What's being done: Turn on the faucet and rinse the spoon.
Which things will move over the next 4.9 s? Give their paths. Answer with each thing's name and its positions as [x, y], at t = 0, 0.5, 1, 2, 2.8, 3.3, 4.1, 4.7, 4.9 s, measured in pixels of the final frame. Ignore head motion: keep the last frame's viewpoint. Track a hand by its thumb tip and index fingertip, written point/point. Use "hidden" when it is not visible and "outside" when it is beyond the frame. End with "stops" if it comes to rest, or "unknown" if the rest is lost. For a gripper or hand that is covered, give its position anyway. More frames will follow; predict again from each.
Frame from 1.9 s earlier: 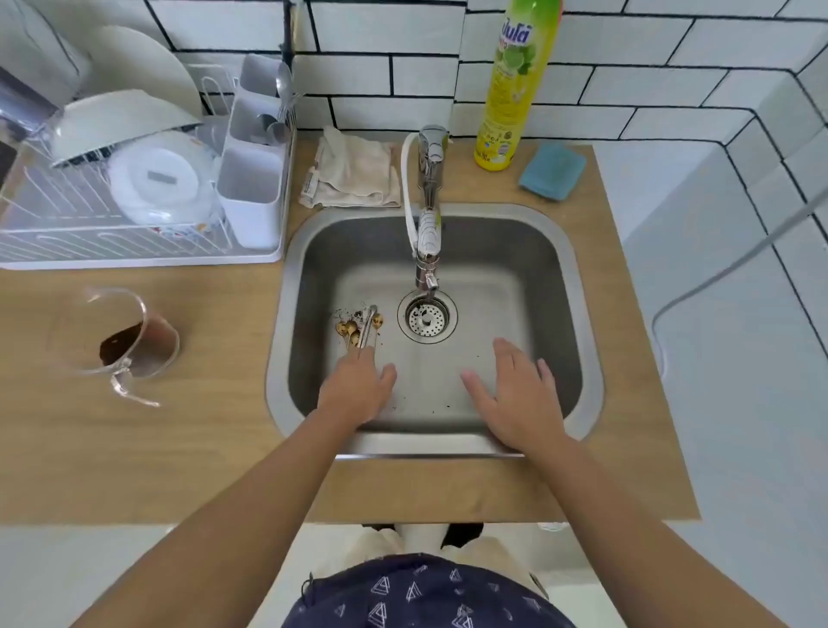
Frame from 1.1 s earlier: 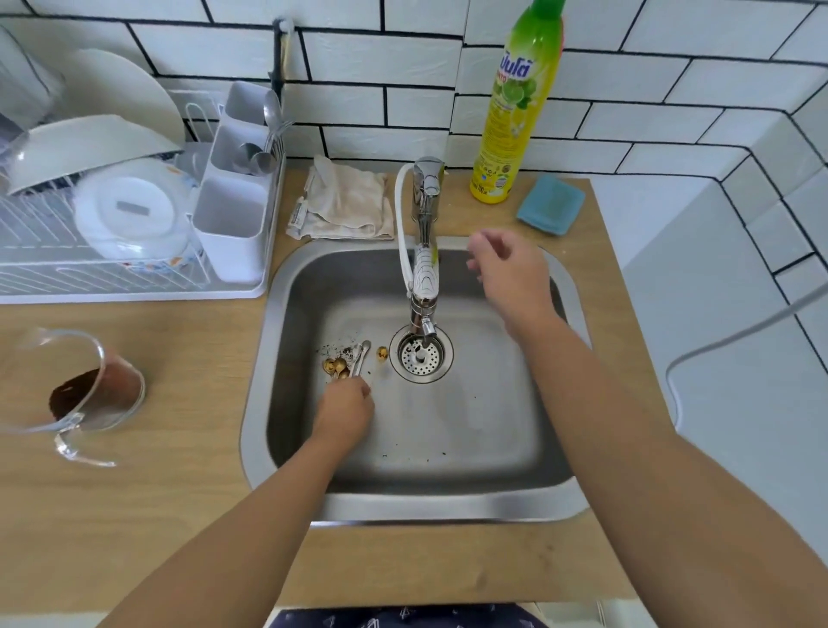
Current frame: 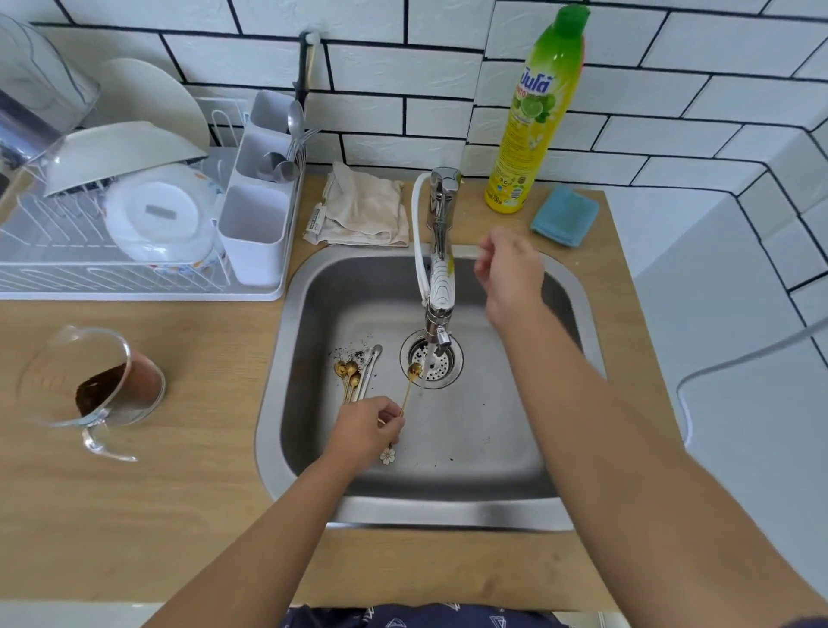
gold spoon with flower end: [404, 404] [413, 413] [413, 416] [406, 411] [412, 400] [409, 399] [466, 366] [461, 365] [471, 362]
left hand: [400, 419]/[402, 420] [408, 426]/[411, 425] [405, 430]/[410, 435] [400, 423]/[408, 435] [412, 394]/[414, 415] [407, 397]/[410, 418] [445, 366]/[451, 372] [426, 358]/[428, 370] [442, 360]/[450, 373]
right hand: [489, 241]/[483, 242] [417, 387]/[421, 379] [425, 385]/[415, 379] [415, 385]/[410, 367] [420, 364]/[416, 370] [413, 366]/[408, 370] [503, 349]/[500, 343] [489, 348]/[493, 341] [510, 339]/[502, 353]

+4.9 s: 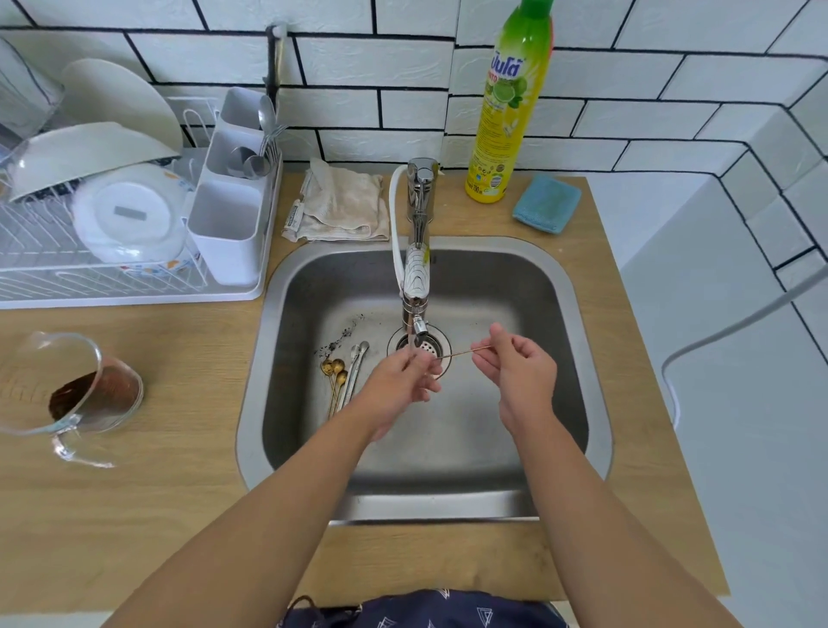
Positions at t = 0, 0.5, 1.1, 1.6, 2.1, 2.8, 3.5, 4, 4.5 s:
gold spoon with flower end: [455, 354] [453, 355] [390, 388] [370, 399] [378, 400] [387, 396] stops
left hand: [426, 353]/[435, 365] [423, 352]/[432, 370] [383, 400]/[395, 421] [359, 407]/[368, 422] [373, 409]/[371, 426] [385, 389]/[381, 425] [387, 399]/[387, 434] [383, 397]/[379, 431] [383, 392]/[378, 428]
right hand: [494, 328]/[487, 342] [489, 335]/[482, 346] [415, 353]/[417, 356] [396, 363]/[393, 354] [399, 362]/[397, 356] [402, 359]/[393, 362] [392, 368]/[387, 365] [398, 368]/[388, 364] [403, 370]/[390, 362]

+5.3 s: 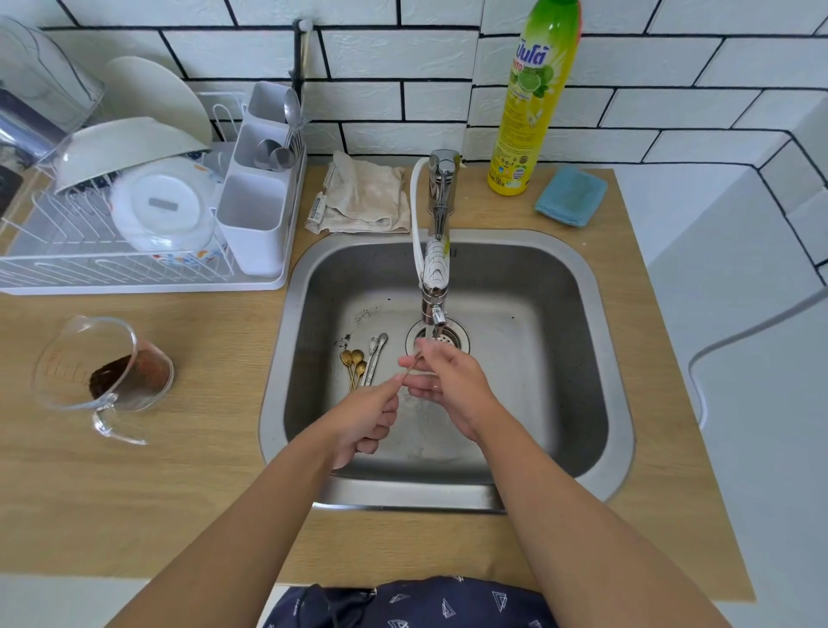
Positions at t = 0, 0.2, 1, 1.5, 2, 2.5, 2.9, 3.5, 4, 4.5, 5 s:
gold spoon with flower end: [401, 377] [404, 383] [465, 333] [470, 346] [472, 345] [469, 347] [429, 358] [417, 369] [423, 365] [385, 398] [473, 340]
left hand: [404, 373]/[385, 410] [405, 379]/[392, 414] [451, 335]/[444, 359] [438, 339]/[448, 353] [441, 342]/[446, 351] [434, 343]/[444, 354] [401, 359]/[412, 374] [403, 370]/[405, 388] [410, 367]/[417, 396] [373, 419]/[375, 438] [439, 346]/[449, 342]
right hand: [422, 344]/[410, 349] [418, 348]/[414, 361] [498, 317]/[491, 316] [503, 332]/[495, 331] [501, 325]/[502, 327] [496, 325]/[495, 329] [421, 350]/[412, 357] [436, 346]/[435, 344] [416, 358]/[414, 362] [416, 346]/[404, 349] [505, 328]/[512, 320]

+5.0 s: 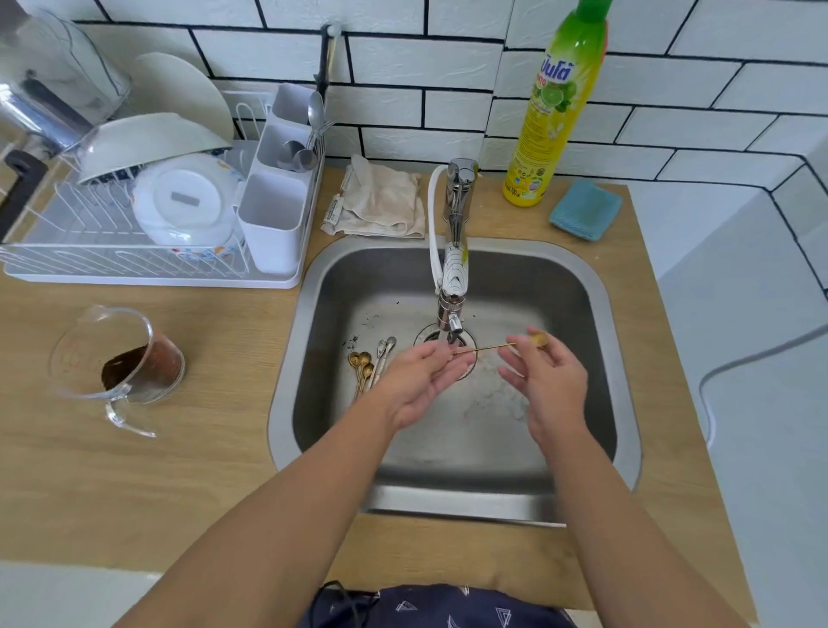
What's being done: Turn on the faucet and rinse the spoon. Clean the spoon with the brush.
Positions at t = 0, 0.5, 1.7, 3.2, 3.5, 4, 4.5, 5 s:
gold spoon with flower end: [484, 348] [519, 379] [456, 385] [465, 380] [458, 383] [453, 386] [470, 382] [501, 372]
long silver spoon: [383, 363] [387, 353] [418, 384] [420, 388] [418, 390] [418, 386] [430, 377] [458, 373]
left hand: [449, 352]/[459, 349] [382, 378]/[380, 366] [412, 378]/[412, 385] [421, 373]/[420, 400] [414, 374]/[413, 404] [412, 375]/[405, 401] [431, 370]/[435, 387] [475, 347]/[484, 369]
right hand: [516, 338]/[523, 330] [527, 344]/[528, 353] [426, 364]/[422, 365] [433, 354]/[433, 361] [431, 358]/[425, 366] [431, 363]/[415, 364] [444, 347]/[432, 355] [483, 332]/[470, 342]

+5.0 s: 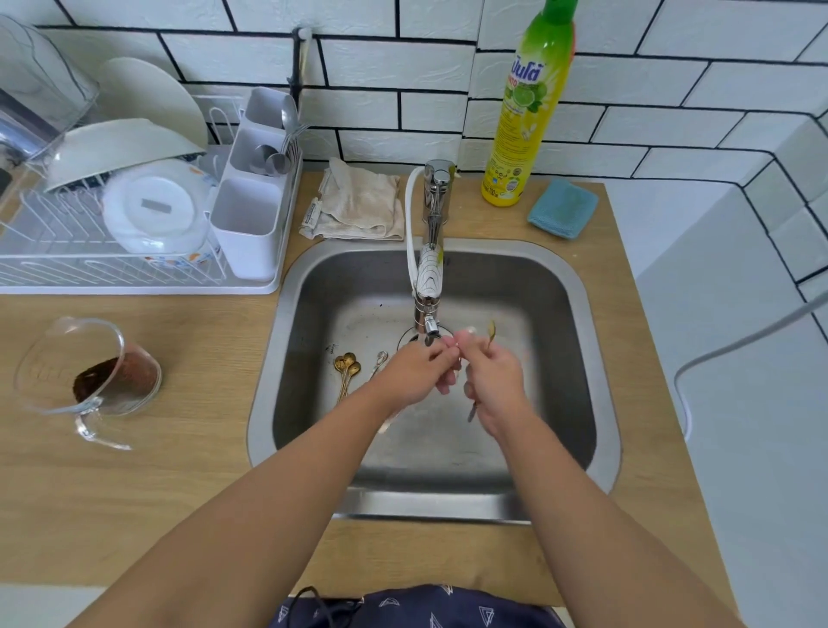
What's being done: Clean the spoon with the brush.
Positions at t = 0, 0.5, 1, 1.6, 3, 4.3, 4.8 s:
gold spoon with flower end: [483, 372] [533, 353] [442, 412] [453, 388] [458, 375] [443, 383] [450, 376]
long silver spoon: [424, 375] [477, 334] [415, 371] [403, 372] [394, 385] [379, 385] [416, 374]
left hand: [456, 347]/[464, 369] [442, 336]/[438, 362] [397, 379]/[398, 405] [388, 376]/[387, 403] [389, 381]/[357, 417] [364, 396]/[363, 422] [403, 392]/[416, 392]
right hand: [464, 333]/[451, 342] [514, 309]/[515, 314] [404, 373]/[407, 374] [420, 355]/[427, 356] [438, 339]/[438, 349] [418, 348]/[409, 347] [442, 335]/[427, 342]

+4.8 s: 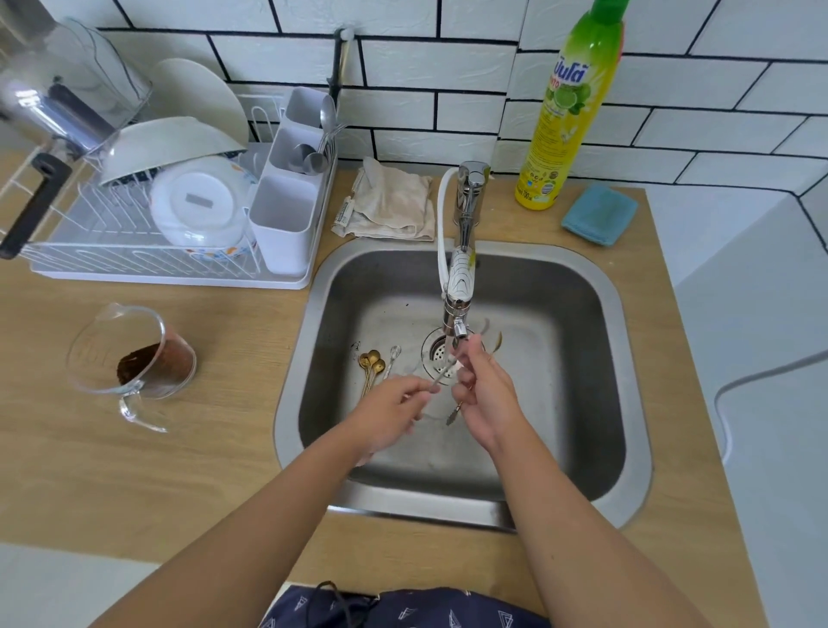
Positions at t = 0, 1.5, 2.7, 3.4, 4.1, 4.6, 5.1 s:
gold spoon with flower end: [475, 381] [478, 387] [466, 388] [467, 386] [520, 349] [544, 349] [517, 365]
long silver spoon: [441, 377] [477, 384] [464, 378] [468, 374] [519, 336] [547, 338] [518, 352]
long silver spoon: [389, 369] [421, 398] [412, 395] [413, 391] [447, 360] [474, 353] [454, 363]
left hand: [427, 394]/[440, 394] [421, 396]/[417, 411] [413, 385]/[410, 415] [419, 378]/[410, 410] [449, 364]/[444, 385] [446, 363]/[439, 389] [477, 347]/[468, 379]
right hand: [469, 339]/[453, 345] [444, 368]/[448, 364] [436, 357]/[427, 367] [444, 356]/[435, 358] [491, 326]/[485, 339] [515, 324]/[511, 336] [487, 334]/[490, 348]

